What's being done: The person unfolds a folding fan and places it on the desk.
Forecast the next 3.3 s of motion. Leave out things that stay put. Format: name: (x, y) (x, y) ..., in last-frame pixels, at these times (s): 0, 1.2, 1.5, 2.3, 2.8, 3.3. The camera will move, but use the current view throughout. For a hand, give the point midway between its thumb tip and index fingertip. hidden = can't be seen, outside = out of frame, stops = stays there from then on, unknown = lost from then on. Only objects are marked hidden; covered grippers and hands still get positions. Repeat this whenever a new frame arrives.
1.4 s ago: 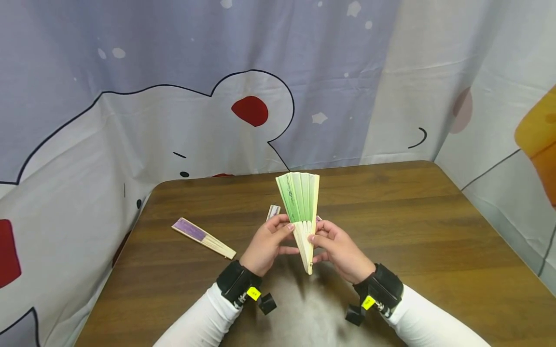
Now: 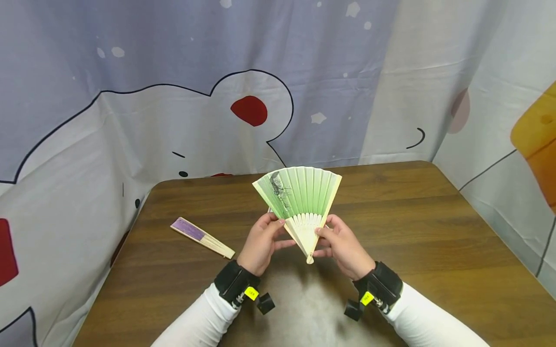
green folding fan: (302, 209) (304, 199) (306, 196) (312, 191) stops
left hand: (283, 215) (275, 210) (270, 207) (263, 206) (260, 209) (258, 220)
right hand: (312, 226) (318, 218) (322, 214) (332, 209) stops

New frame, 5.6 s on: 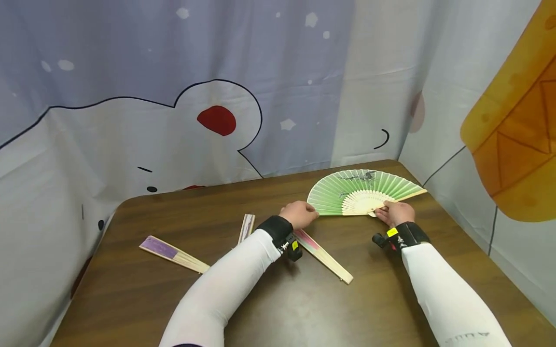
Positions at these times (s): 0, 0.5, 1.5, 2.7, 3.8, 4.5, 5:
pink folding fan: (321, 254) (321, 254) (321, 254) (321, 254) (318, 253) (291, 245) (266, 252)
left hand: (313, 211) (310, 210) (308, 209) (297, 240) (305, 241) (284, 239) (258, 245)
right hand: (379, 201) (374, 200) (375, 194) (324, 236) (317, 249) (291, 240) (266, 248)

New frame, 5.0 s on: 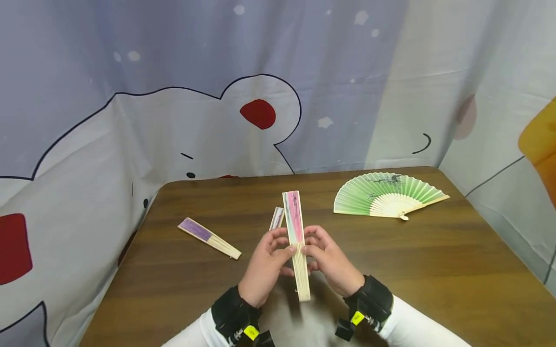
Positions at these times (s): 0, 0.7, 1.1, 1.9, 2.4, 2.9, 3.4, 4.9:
pink folding fan: (297, 244) (294, 242) (295, 240) (297, 231) (296, 225) (297, 219) (298, 213) (301, 202)
left hand: (290, 236) (287, 235) (287, 235) (280, 233) (277, 229) (273, 226) (269, 223) (266, 228)
right hand: (298, 241) (295, 247) (296, 248) (304, 239) (307, 233) (313, 228) (317, 223) (329, 219)

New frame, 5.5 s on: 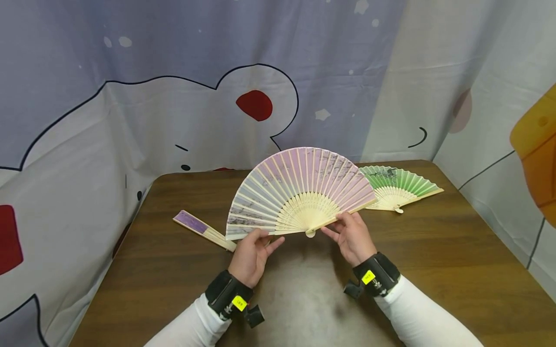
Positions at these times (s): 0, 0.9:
pink folding fan: (303, 191) (331, 190)
right hand: (333, 210) (359, 209)

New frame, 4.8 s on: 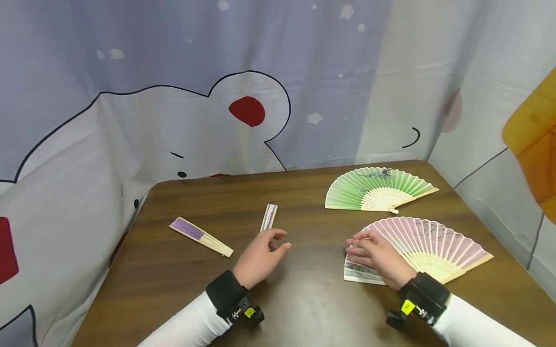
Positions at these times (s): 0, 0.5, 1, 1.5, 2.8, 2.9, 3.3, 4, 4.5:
white folding fan with red pattern: (268, 222) (258, 236) (254, 239) (259, 241) (287, 223) (288, 223) (286, 223) (286, 219) (286, 213)
left hand: (285, 238) (265, 241) (267, 238) (265, 238) (295, 226) (296, 227) (296, 228) (293, 226) (288, 223)
right hand: (350, 238) (290, 241) (269, 234) (269, 235) (298, 227) (299, 228) (299, 229) (299, 236) (302, 232)

